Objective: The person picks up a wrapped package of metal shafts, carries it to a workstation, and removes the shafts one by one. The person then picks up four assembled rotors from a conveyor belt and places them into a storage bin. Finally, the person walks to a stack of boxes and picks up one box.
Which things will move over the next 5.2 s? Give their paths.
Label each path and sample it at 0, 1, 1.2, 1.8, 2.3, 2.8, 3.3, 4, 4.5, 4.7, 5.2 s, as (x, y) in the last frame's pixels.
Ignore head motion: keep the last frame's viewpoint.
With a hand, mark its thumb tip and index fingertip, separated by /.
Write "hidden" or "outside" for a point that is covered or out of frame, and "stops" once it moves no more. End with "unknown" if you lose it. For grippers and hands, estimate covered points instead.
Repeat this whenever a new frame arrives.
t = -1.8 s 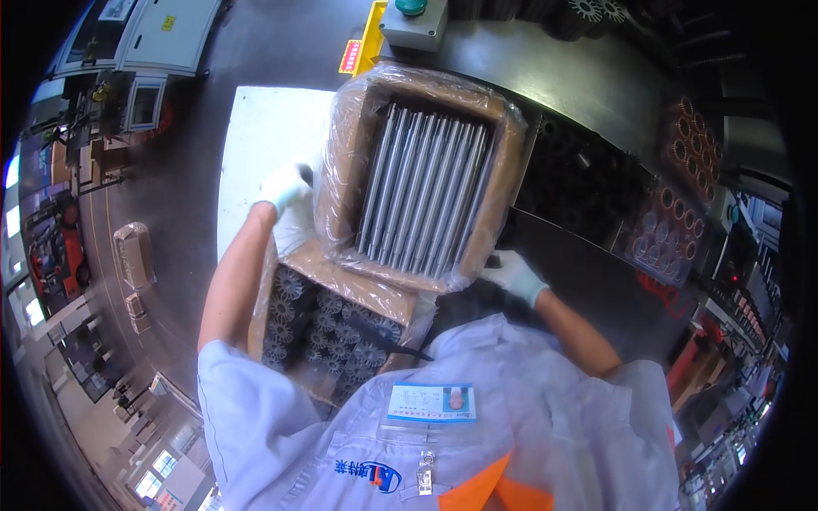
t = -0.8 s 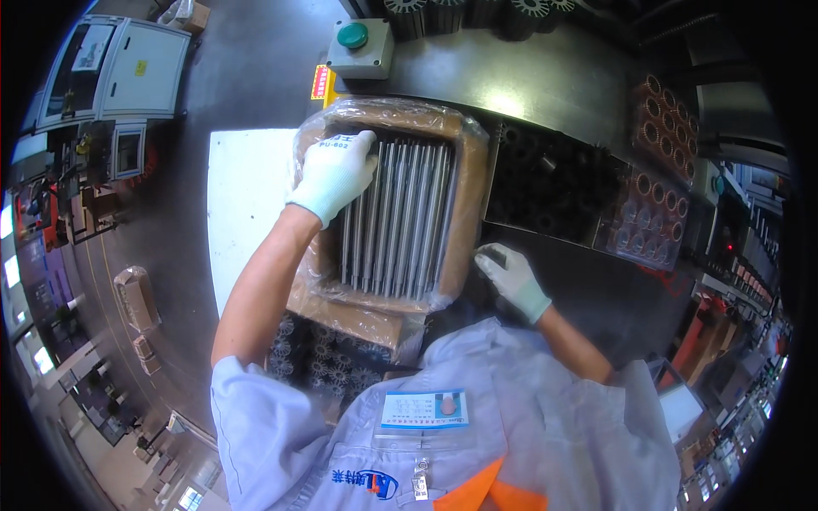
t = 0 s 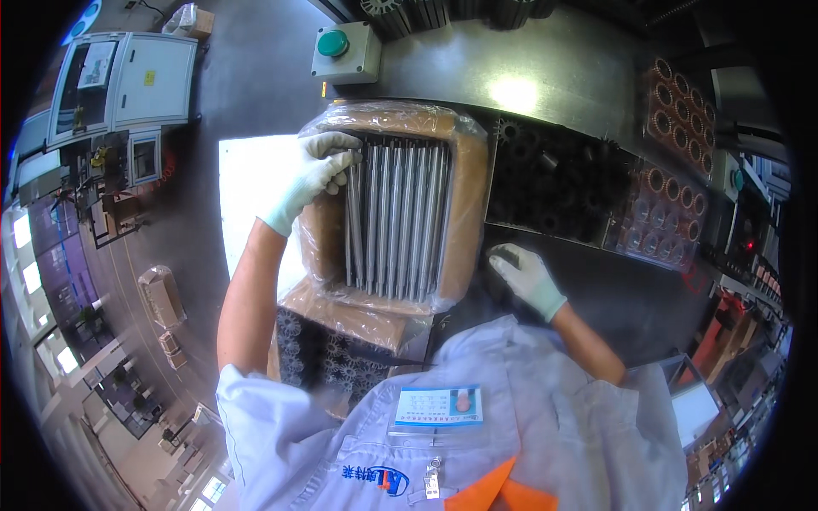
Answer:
steel shaft: (354, 220) (347, 218) (348, 217) (303, 237) (279, 284) (425, 212) (426, 222) hidden hidden hidden hidden
left hand: (351, 156)/(356, 148) (334, 159)/(341, 139) (351, 151)/(353, 135) (279, 214)/(285, 202) (241, 343)/(232, 315) (276, 309)/(270, 276) (301, 303)/(304, 281) (340, 292)/(344, 267) (423, 218)/(407, 195) (396, 219)/(378, 200) (408, 210)/(390, 173)
right hand: (496, 261)/(492, 255) (483, 266)/(484, 256) (484, 265)/(485, 256) (492, 263)/(491, 257) (445, 278)/(422, 283) (410, 201)/(415, 204) (406, 220)/(433, 200) (450, 278)/(455, 266) (523, 291)/(521, 279) (563, 283)/(559, 271) (547, 272)/(544, 261)

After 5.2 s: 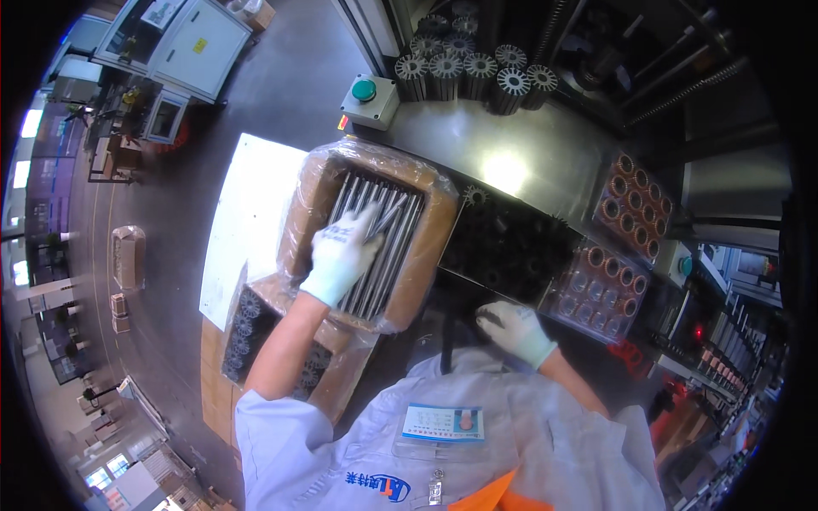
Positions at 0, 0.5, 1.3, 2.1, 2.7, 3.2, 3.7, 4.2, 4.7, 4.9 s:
steel shaft: hidden hidden hidden (359, 242) (313, 245) (317, 240) (337, 240) stops
steel shaft: hidden hidden (390, 255) (411, 244) hidden hidden hidden (397, 260) (391, 257) (391, 255)
left hand: (377, 241)/(372, 207) (378, 216)/(384, 185) (378, 209)/(390, 189) (361, 273)/(366, 250) (321, 233)/(331, 233) (335, 238)/(340, 229) (361, 247)/(358, 247) stops
right hand: (483, 321)/(484, 313) (435, 262)/(438, 234) (425, 214)/(421, 210) (430, 230)/(427, 199) (392, 208)/(388, 188) (390, 204)/(382, 186) (410, 223)/(419, 203) (416, 214)/(420, 208) (424, 217)/(423, 206) (426, 220)/(427, 198)

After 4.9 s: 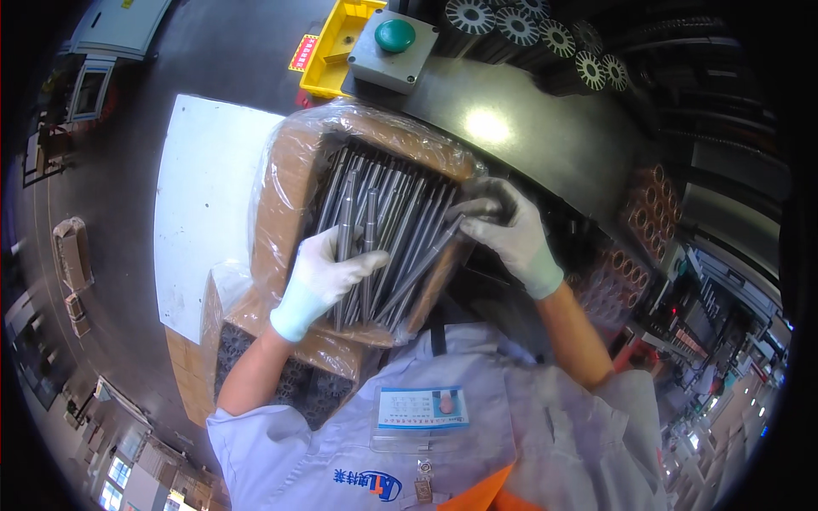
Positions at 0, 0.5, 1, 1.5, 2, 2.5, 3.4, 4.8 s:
steel shaft: (344, 247) (345, 250) (353, 248) (361, 252) (372, 241) (374, 242) (413, 323) hidden
steel shaft: (368, 253) (372, 253) (377, 253) (386, 249) (393, 250) (394, 248) hidden hidden
steel shaft: (422, 266) (434, 276) (426, 281) (436, 279) (461, 279) (488, 287) (498, 330) hidden
left hand: (386, 258)/(373, 252) (389, 257)/(372, 250) (391, 259)/(375, 248) (398, 250)/(385, 239) (410, 252)/(396, 241) (405, 251)/(392, 243) (438, 340)/(449, 295) (360, 253)/(386, 235)
right hand: (467, 224)/(465, 191) (469, 256)/(468, 218) (460, 264)/(451, 236) (466, 254)/(459, 242) (519, 239)/(501, 232) (549, 235)/(529, 229) (529, 328)/(514, 304) (407, 315)/(399, 305)

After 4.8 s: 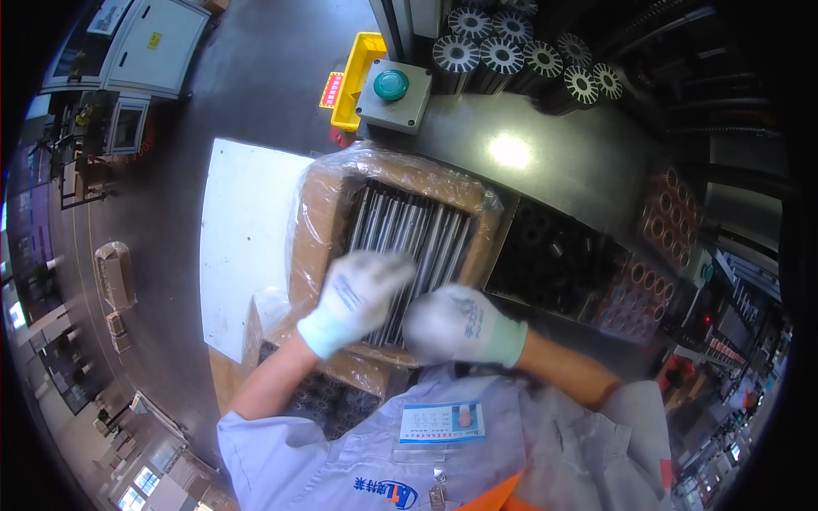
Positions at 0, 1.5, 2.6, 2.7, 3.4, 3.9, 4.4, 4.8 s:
steel shaft: hidden (380, 263) (372, 273) (372, 273) (375, 291) (373, 290) (370, 288) (375, 281)
steel shaft: hidden hidden hidden hidden (399, 279) (402, 291) (410, 288) (459, 274)
left hand: (383, 282)/(405, 264) (402, 232)/(401, 200) (377, 243)/(376, 220) (377, 244)/(375, 221) (402, 294)/(387, 265) (381, 267)/(381, 249) (363, 254)/(380, 235) (381, 262)/(378, 229)
right hand: (427, 337)/(420, 328) (429, 250)/(428, 215) (406, 227)/(409, 209) (407, 226)/(411, 211) (422, 263)/(414, 251) (426, 267)/(418, 255) (449, 256)/(432, 233) (519, 235)/(505, 201)

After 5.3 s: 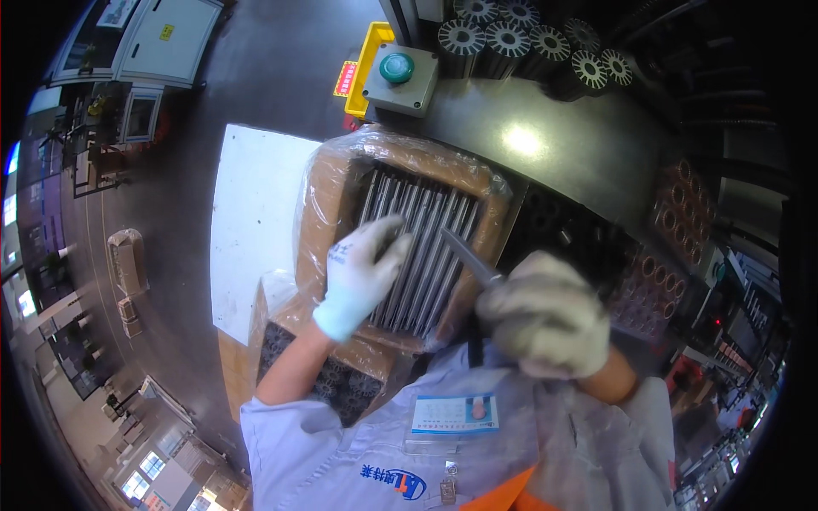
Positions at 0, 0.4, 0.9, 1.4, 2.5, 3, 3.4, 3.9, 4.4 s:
steel shaft: (387, 262) (379, 250) (380, 244) (387, 241) hidden hidden hidden hidden hidden
steel shaft: (483, 271) (427, 292) hidden hidden hidden hidden hidden hidden hidden
steel shaft: hidden hidden hidden hidden hidden hidden hidden (368, 297) (421, 321)
left hand: (408, 242)/(403, 226) (390, 265)/(397, 252) (381, 261)/(370, 250) (382, 259)/(374, 251) (383, 230)/(387, 199) (409, 199)/(410, 180) (434, 205)/(439, 185) (303, 271)/(303, 251) (422, 220)/(420, 194)
right hand: (489, 361)/(472, 349) (420, 302)/(407, 269) (434, 200)/(439, 191) (406, 224)/(408, 209) (416, 338)/(411, 332) (414, 337)/(415, 334) (440, 301)/(437, 294) (436, 309)/(427, 261) (460, 331)/(456, 294)

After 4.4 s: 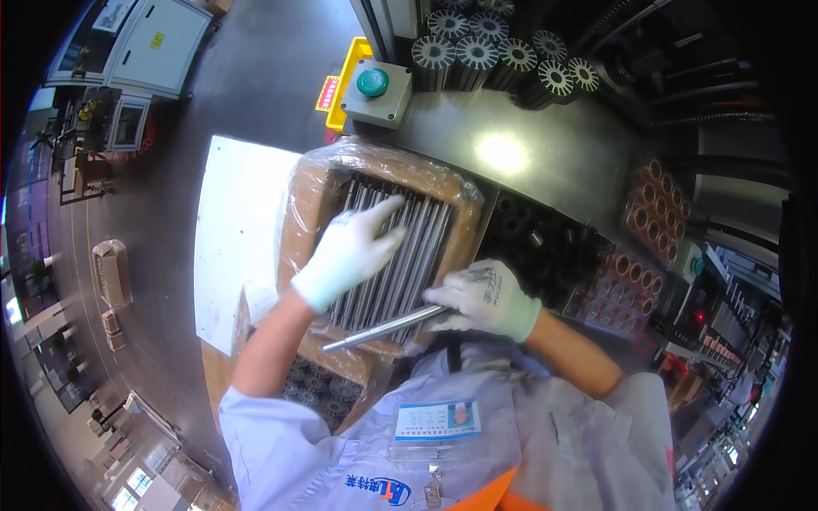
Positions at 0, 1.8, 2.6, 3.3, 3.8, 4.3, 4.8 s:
steel shaft: (399, 323) (390, 309) (391, 294) (401, 287) (406, 280) (393, 289) (391, 289)
left hand: (397, 226)/(396, 202) (353, 291)/(351, 262) (402, 220)/(389, 197) (403, 220)/(391, 206) (395, 214)/(396, 204) (391, 219)/(390, 206) (373, 241)/(382, 209)
right hand: (436, 332)/(431, 296) (410, 287)/(412, 286) (404, 291)/(405, 290) (408, 289)/(415, 290) (422, 245)/(425, 248) (409, 287)/(389, 286) (421, 291)/(397, 286)

